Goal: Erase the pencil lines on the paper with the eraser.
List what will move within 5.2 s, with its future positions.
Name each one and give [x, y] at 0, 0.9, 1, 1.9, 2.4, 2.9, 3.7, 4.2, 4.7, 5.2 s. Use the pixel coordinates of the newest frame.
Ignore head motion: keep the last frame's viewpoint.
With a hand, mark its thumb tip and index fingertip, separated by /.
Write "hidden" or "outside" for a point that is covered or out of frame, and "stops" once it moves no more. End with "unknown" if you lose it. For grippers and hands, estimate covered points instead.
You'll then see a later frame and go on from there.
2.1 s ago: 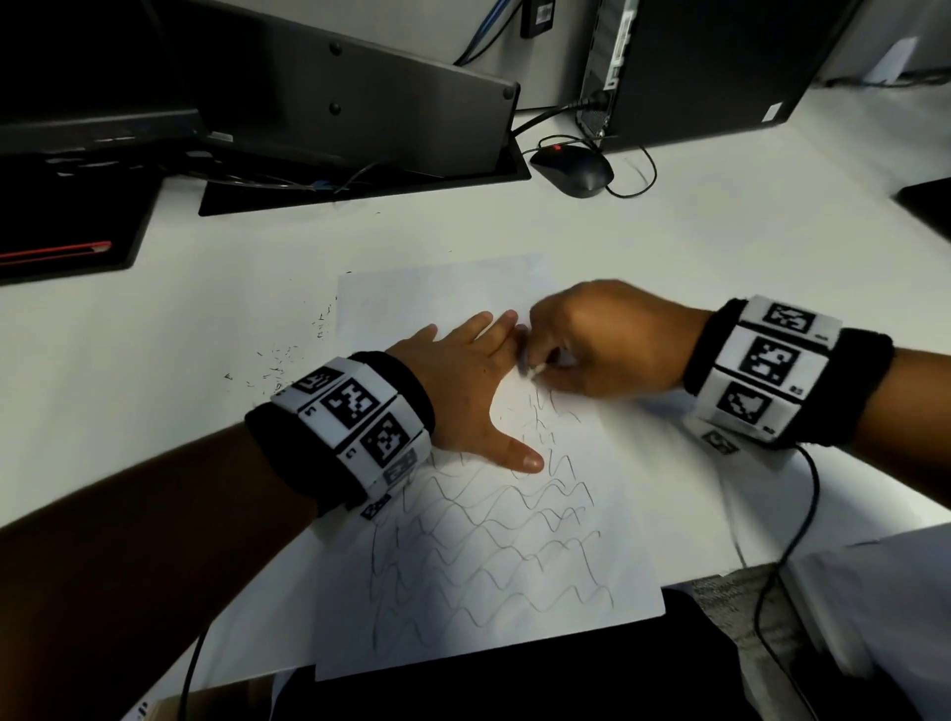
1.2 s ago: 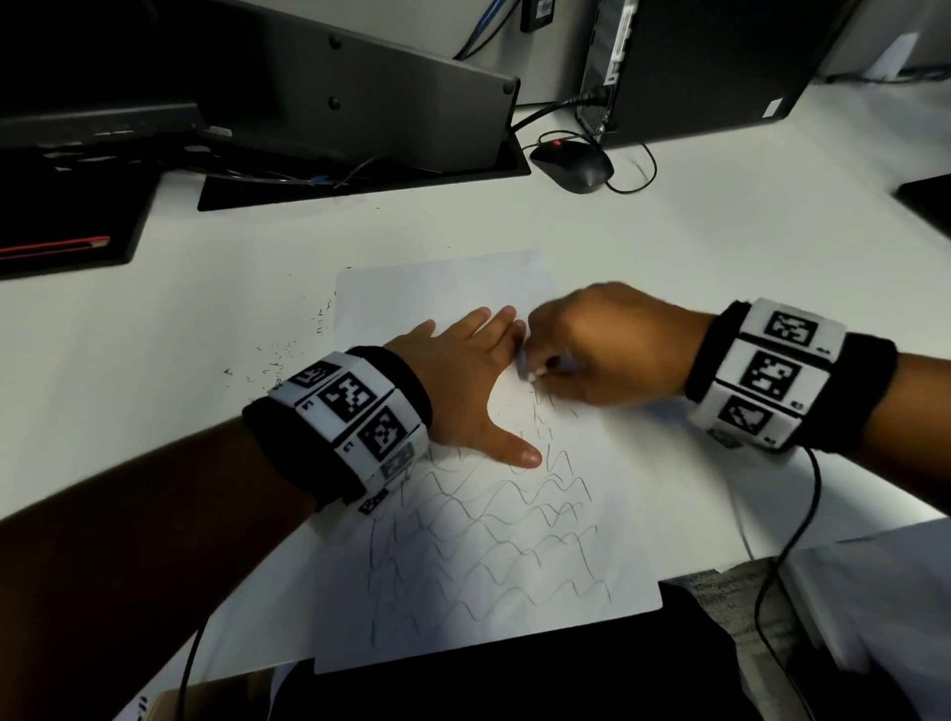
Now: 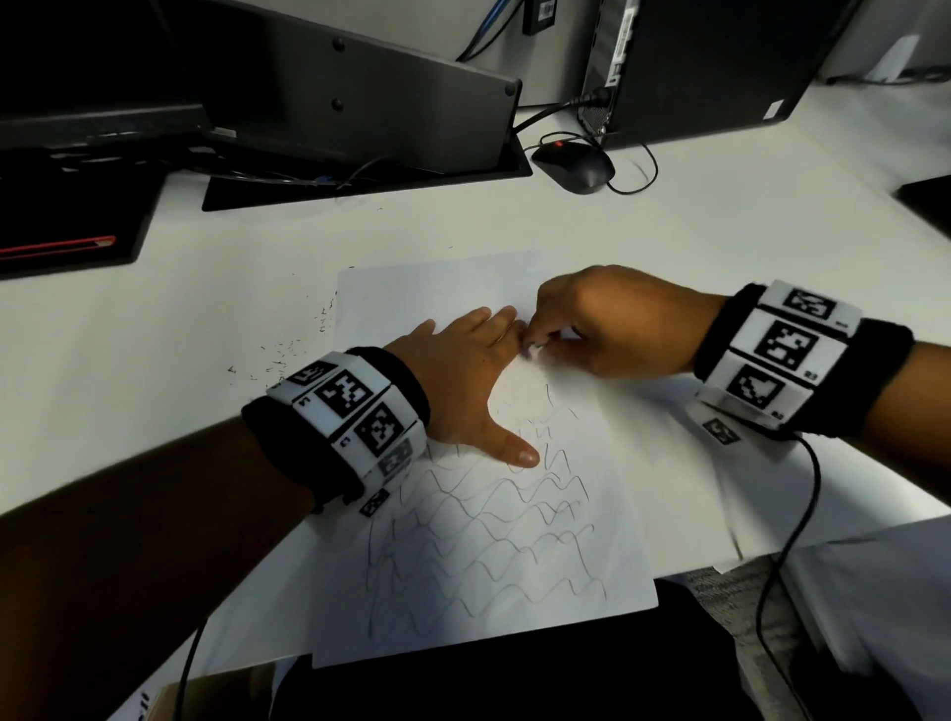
small white eraser: [535, 348] [553, 409] [552, 363] [547, 412] [556, 332] stops
left hand: [536, 458]/[525, 322] [552, 454]/[533, 321] [551, 455]/[533, 322] [548, 457]/[534, 325] [606, 483]/[582, 367] [489, 498]/[375, 428] [494, 544]/[404, 418] [449, 489]/[335, 472] [538, 445]/[472, 327] [495, 411]/[399, 371]
right hand: [539, 360]/[525, 366] [556, 406]/[548, 412] [553, 376]/[543, 383] [548, 411]/[541, 418] [560, 337]/[572, 333] [561, 335]/[571, 333] [559, 335]/[572, 332] [561, 337]/[573, 334] [563, 332]/[577, 329] [566, 334]/[578, 328]

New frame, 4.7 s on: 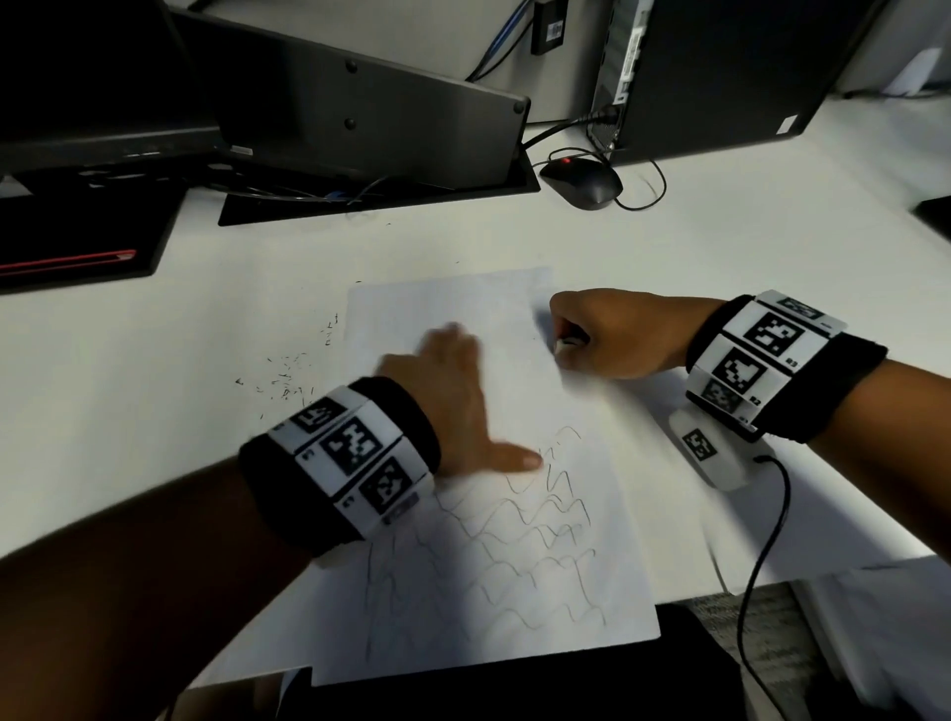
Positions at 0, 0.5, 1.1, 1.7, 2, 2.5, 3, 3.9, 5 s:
small white eraser: [562, 345] [560, 347] [567, 344] [493, 374] [474, 403] [469, 412] [473, 425] [463, 420] [480, 392]
white paper sheet with wavy pencil lines: [468, 449] [468, 449] [468, 449] [526, 412] stops
left hand: [537, 463]/[475, 343] [494, 429]/[401, 386] [409, 513]/[395, 352] [491, 478]/[468, 345] [494, 486]/[476, 351] [490, 490]/[479, 354] [488, 496]/[476, 356] [485, 498]/[476, 361] [484, 499]/[463, 345]
right hand: [566, 350]/[579, 347] [568, 352]/[580, 346] [577, 348]/[584, 341] [488, 387]/[486, 387] [471, 415]/[462, 408] [469, 418]/[459, 415] [475, 426]/[466, 425] [464, 418]/[460, 420] [479, 407]/[471, 407]

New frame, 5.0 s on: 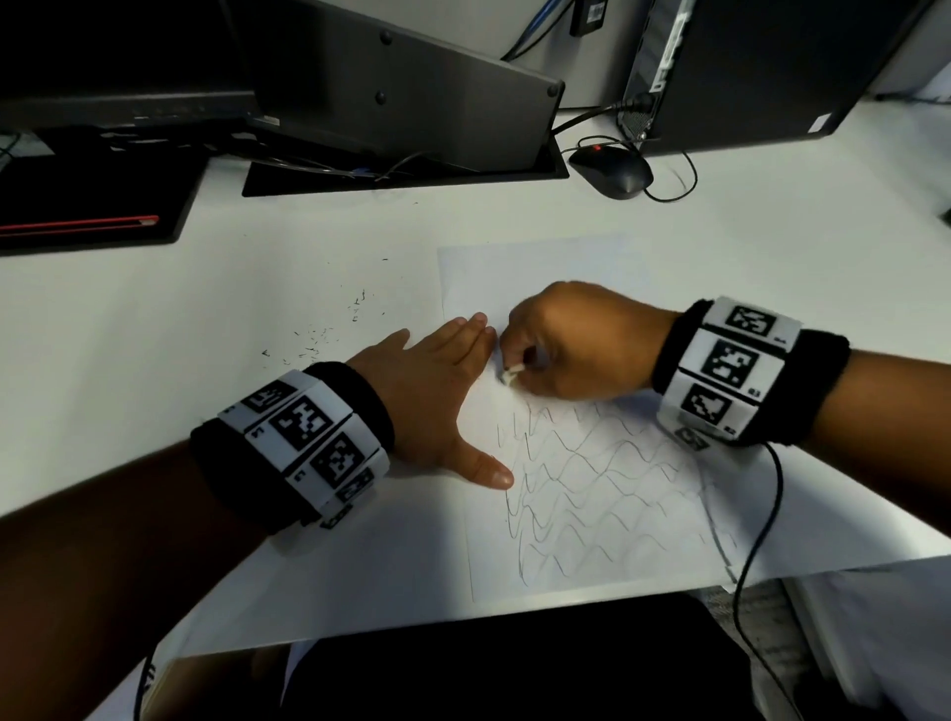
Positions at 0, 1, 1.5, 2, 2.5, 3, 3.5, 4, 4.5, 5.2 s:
small white eraser: [511, 373] [524, 398] [539, 366] [547, 408] [559, 362] [543, 418] [553, 398] [561, 392] [564, 420] [560, 432]
left hand: [513, 479]/[491, 327] [534, 474]/[531, 358] [531, 474]/[522, 327] [529, 474]/[518, 325] [523, 478]/[511, 326] [564, 472]/[551, 378] [562, 472]/[553, 338] [562, 472]/[550, 330] [567, 471]/[546, 329] [579, 477]/[573, 386]
right hand: [510, 388]/[501, 388] [526, 405]/[517, 402] [537, 381]/[527, 382] [545, 408]/[539, 410] [553, 369]/[554, 367] [545, 422]/[540, 425] [552, 407]/[543, 408] [559, 401]/[549, 403] [560, 421]/[553, 422] [565, 435]/[561, 438]

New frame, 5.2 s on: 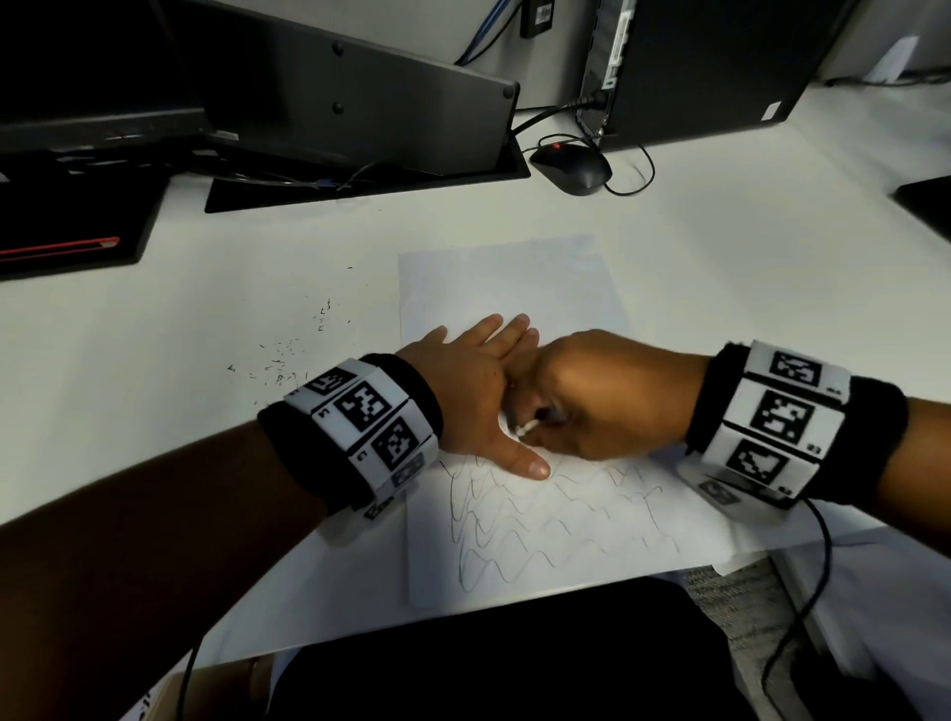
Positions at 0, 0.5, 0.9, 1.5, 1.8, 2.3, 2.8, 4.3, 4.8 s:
small white eraser: [525, 428] [539, 374] [542, 404] [534, 364] [526, 393] [546, 374] [550, 389] [572, 398] [588, 391]
left hand: [546, 470]/[541, 382] [546, 473]/[541, 339] [545, 474]/[534, 335] [541, 472]/[534, 331] [540, 473]/[540, 348] [538, 474]/[529, 330] [565, 470]/[558, 354] [586, 466]/[574, 347] [585, 468]/[572, 332]
right hand: [529, 431]/[527, 434] [538, 388]/[529, 390] [544, 410]/[535, 411] [534, 368]/[531, 366] [525, 395]/[519, 397] [546, 381]/[538, 381] [551, 395]/[549, 403] [576, 399]/[569, 401] [591, 395]/[580, 399]

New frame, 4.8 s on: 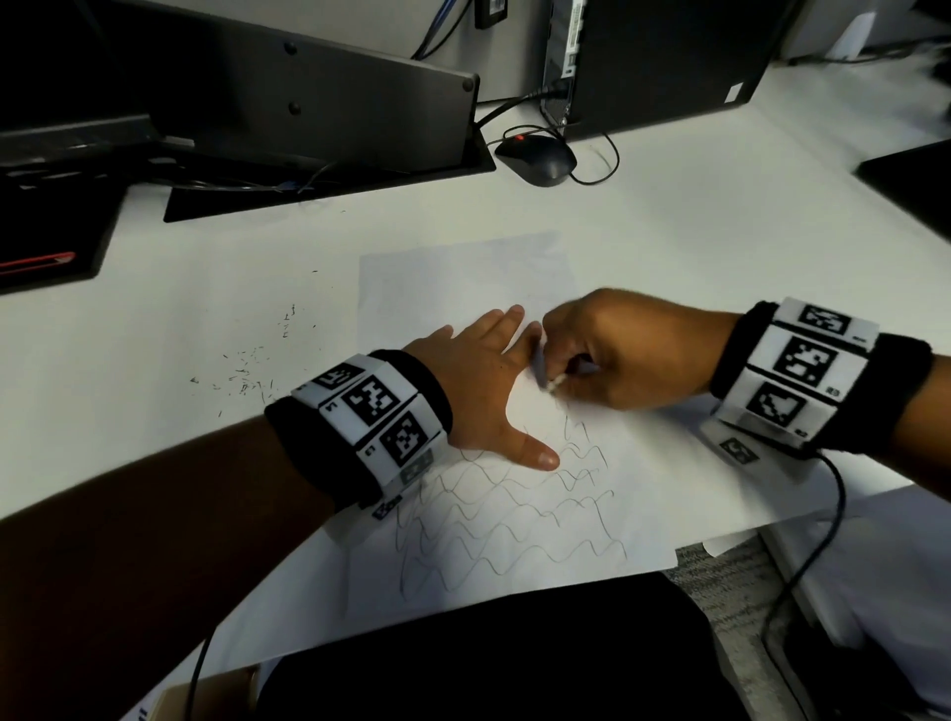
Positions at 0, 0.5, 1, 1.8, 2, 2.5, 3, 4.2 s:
small white eraser: [554, 384] [561, 353] [565, 415] [585, 370] [587, 378] [584, 393] [551, 307] [524, 300]
left hand: [555, 461]/[540, 324] [553, 460]/[543, 323] [580, 459]/[557, 336] [582, 460]/[557, 322] [580, 460]/[556, 323] [578, 463]/[555, 323] [608, 465]/[586, 348] [498, 521]/[405, 383]
right hand: [557, 387]/[546, 392] [558, 370]/[552, 370] [566, 415]/[558, 415] [583, 384]/[575, 383] [584, 393]/[578, 392] [583, 399]/[580, 400] [553, 316]/[567, 319] [532, 302]/[543, 301]

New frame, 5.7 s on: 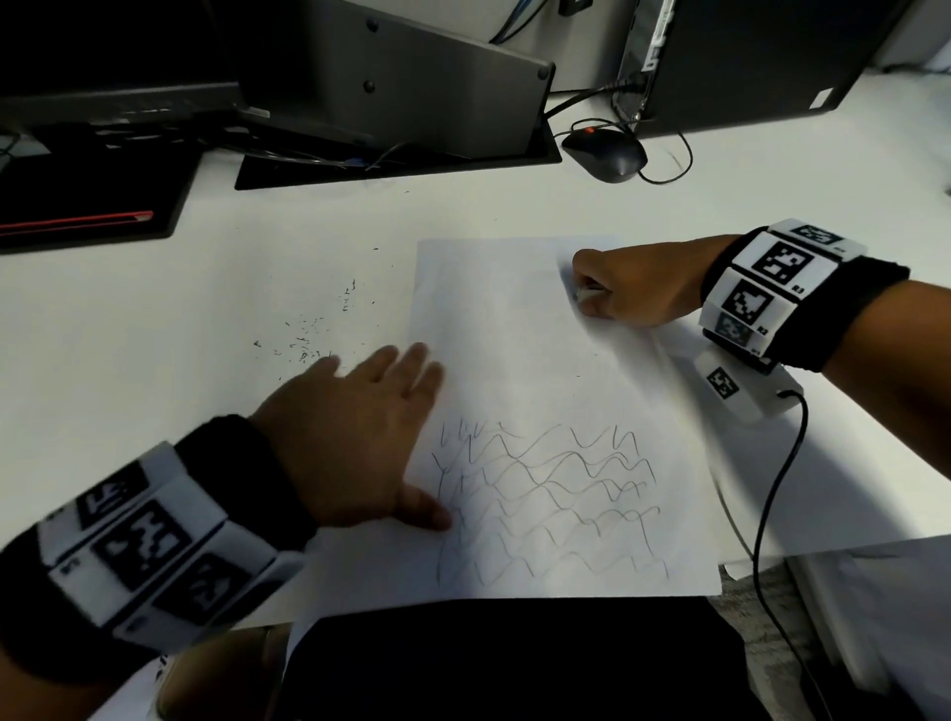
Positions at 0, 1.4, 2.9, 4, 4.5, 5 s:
small white eraser: [585, 294] [491, 390] [509, 386] [529, 387] [540, 355] [551, 346]
left hand: [473, 506]/[428, 369] [501, 445]/[501, 328] [526, 439]/[527, 335] [527, 441]/[510, 307] [527, 441]/[508, 306] [548, 444]/[544, 311]
right hand: [591, 303]/[606, 299] [495, 390]/[488, 388] [510, 389]/[503, 389] [532, 387]/[521, 389] [542, 369]/[531, 372] [551, 354]/[544, 351]

